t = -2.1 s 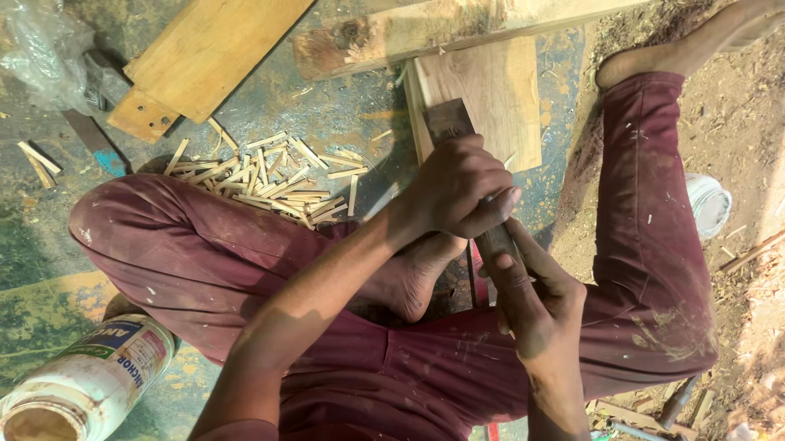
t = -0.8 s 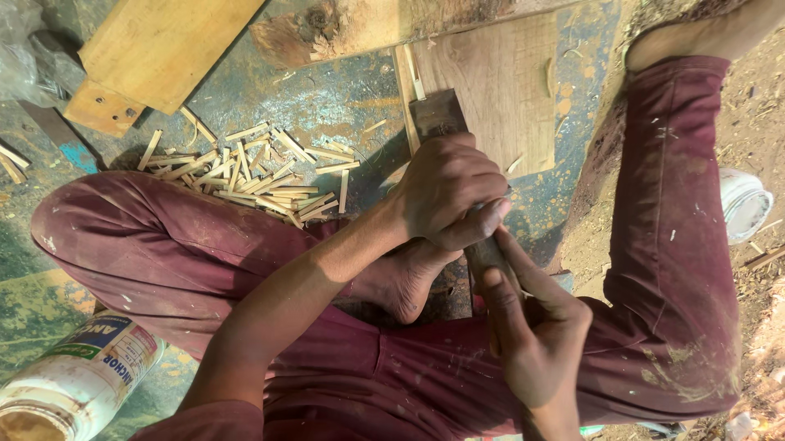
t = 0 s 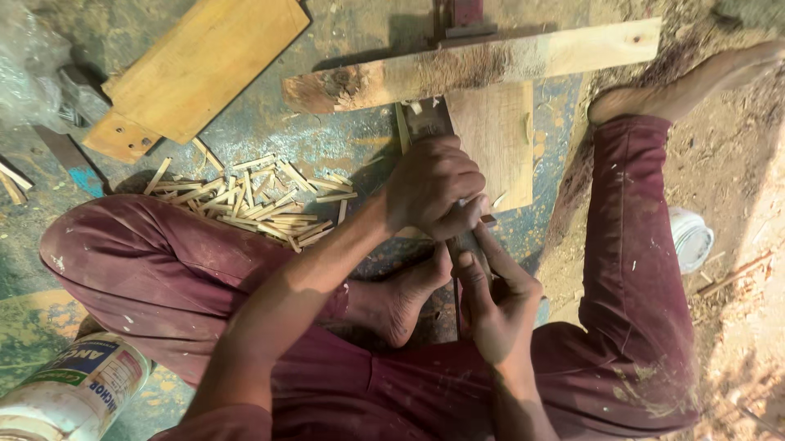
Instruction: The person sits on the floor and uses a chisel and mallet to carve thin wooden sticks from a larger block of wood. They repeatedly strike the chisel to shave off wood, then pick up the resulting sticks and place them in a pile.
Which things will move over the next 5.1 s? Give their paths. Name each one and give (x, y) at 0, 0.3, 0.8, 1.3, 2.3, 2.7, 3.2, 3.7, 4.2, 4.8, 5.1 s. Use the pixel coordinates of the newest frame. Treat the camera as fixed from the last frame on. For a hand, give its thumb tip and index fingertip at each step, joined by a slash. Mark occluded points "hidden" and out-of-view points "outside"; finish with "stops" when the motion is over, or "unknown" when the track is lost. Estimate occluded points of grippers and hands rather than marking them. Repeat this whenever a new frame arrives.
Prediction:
wide chisel with wooden handle: (455, 202) (452, 197) (337, 255) (333, 245) (343, 237) (360, 276) (436, 269) (435, 259) (436, 242) (472, 228) (448, 269)
thin pale wooden stick: (413, 114) (413, 114) (413, 114) (413, 127) (403, 120) (390, 112) stops
left hand: (479, 225)/(458, 224) (476, 201)/(448, 200) (362, 234)/(341, 251) (360, 224)/(330, 238) (362, 218)/(338, 235) (384, 259)/(366, 264) (470, 251)/(440, 254) (459, 237)/(440, 246) (464, 224)/(446, 229) (523, 224)/(477, 232) (489, 255)/(443, 263)
right hand: (467, 259)/(478, 225) (463, 251)/(464, 220) (428, 207)/(429, 189) (413, 148)/(420, 134) (405, 132)/(415, 123) (418, 223)/(432, 186) (452, 313)/(446, 263) (450, 297)/(445, 254) (445, 275)/(446, 232) (492, 286)/(464, 256) (473, 318)/(456, 271)

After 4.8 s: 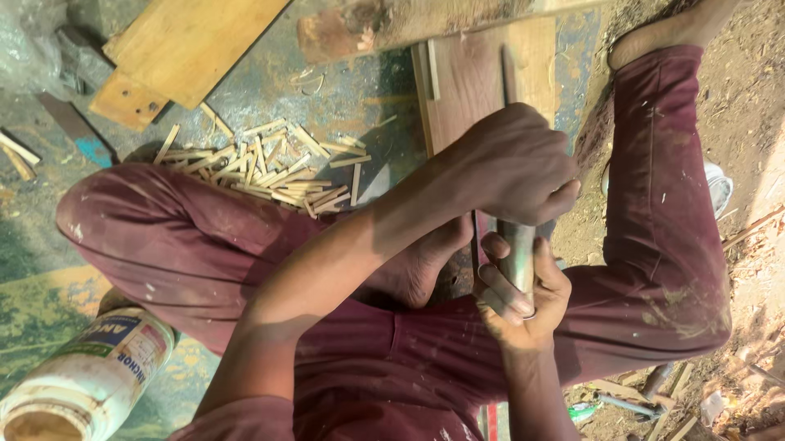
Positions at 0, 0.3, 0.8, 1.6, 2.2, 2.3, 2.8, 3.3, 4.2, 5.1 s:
wide chisel with wooden handle: (514, 184) (492, 225) (480, 197) (468, 158) (501, 173) (514, 193) (470, 203) (469, 173) (477, 150) (369, 277)
thin pale wooden stick: (433, 70) (433, 70) (433, 70) (433, 70) (433, 70) (433, 70) (433, 70) (433, 70) hidden (536, 66)
left hand: (562, 180)/(516, 190) (532, 210)/(484, 221) (513, 173)/(481, 189) (497, 162)/(464, 160) (544, 170)/(505, 177) (562, 189)/(523, 191) (504, 177)/(472, 189) (504, 157)/(467, 172) (528, 145)/(479, 156) (402, 255)/(361, 265)
right hand: (541, 236)/(511, 209) (524, 267)/(502, 226) (499, 229)/(489, 189) (475, 210)/(472, 176) (531, 222)/(499, 202) (537, 257)/(511, 230) (491, 230)/(481, 185) (483, 204)/(467, 175) (507, 201)/(474, 178) (525, 77)/(523, 79)

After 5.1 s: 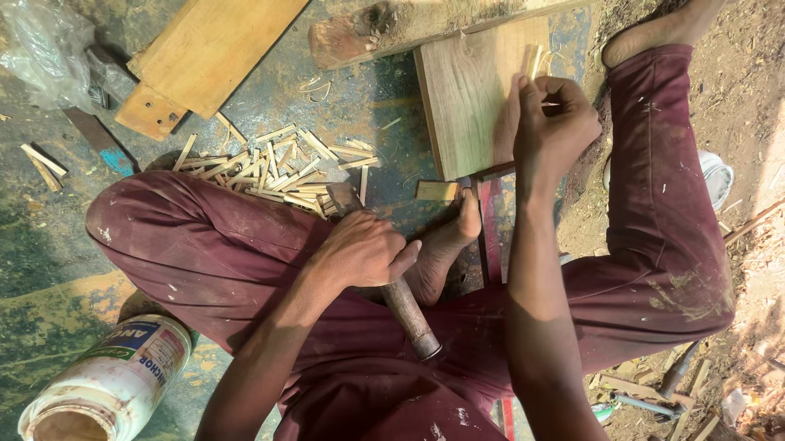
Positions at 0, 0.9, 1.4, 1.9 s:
thin pale wooden stick: (536, 65) (445, 83) (441, 72) (438, 72)
left hand: (416, 248)/(377, 260) (427, 250)/(387, 261) (428, 244)/(390, 255) (429, 244)/(395, 254)
right hand: (526, 76)/(524, 78) (455, 101)/(459, 97) (446, 90)/(451, 95) (438, 91)/(451, 92)

